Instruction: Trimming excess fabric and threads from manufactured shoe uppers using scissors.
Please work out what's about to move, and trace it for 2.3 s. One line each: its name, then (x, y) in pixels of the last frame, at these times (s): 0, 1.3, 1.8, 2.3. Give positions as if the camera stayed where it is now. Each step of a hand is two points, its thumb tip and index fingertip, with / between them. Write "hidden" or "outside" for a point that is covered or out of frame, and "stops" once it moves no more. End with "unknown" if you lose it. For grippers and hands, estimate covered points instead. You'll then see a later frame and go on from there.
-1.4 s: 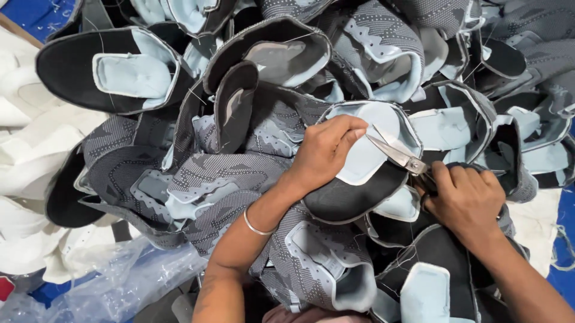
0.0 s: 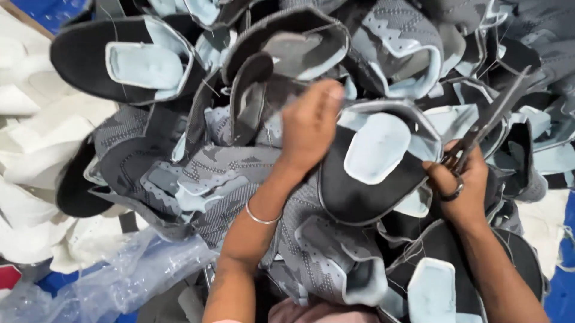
metal scissors with black handles: (473, 136) (520, 139) (504, 136) hidden
black shoe upper with light blue tongue: (377, 163) (414, 176) (388, 174) (385, 124)
left hand: (337, 93)/(336, 86) (396, 190)/(381, 190) (385, 159)/(371, 141) (370, 139)/(375, 132)
right hand: (427, 164)/(445, 152) (463, 165)/(478, 155) (436, 176)/(457, 169) (432, 133)/(445, 132)

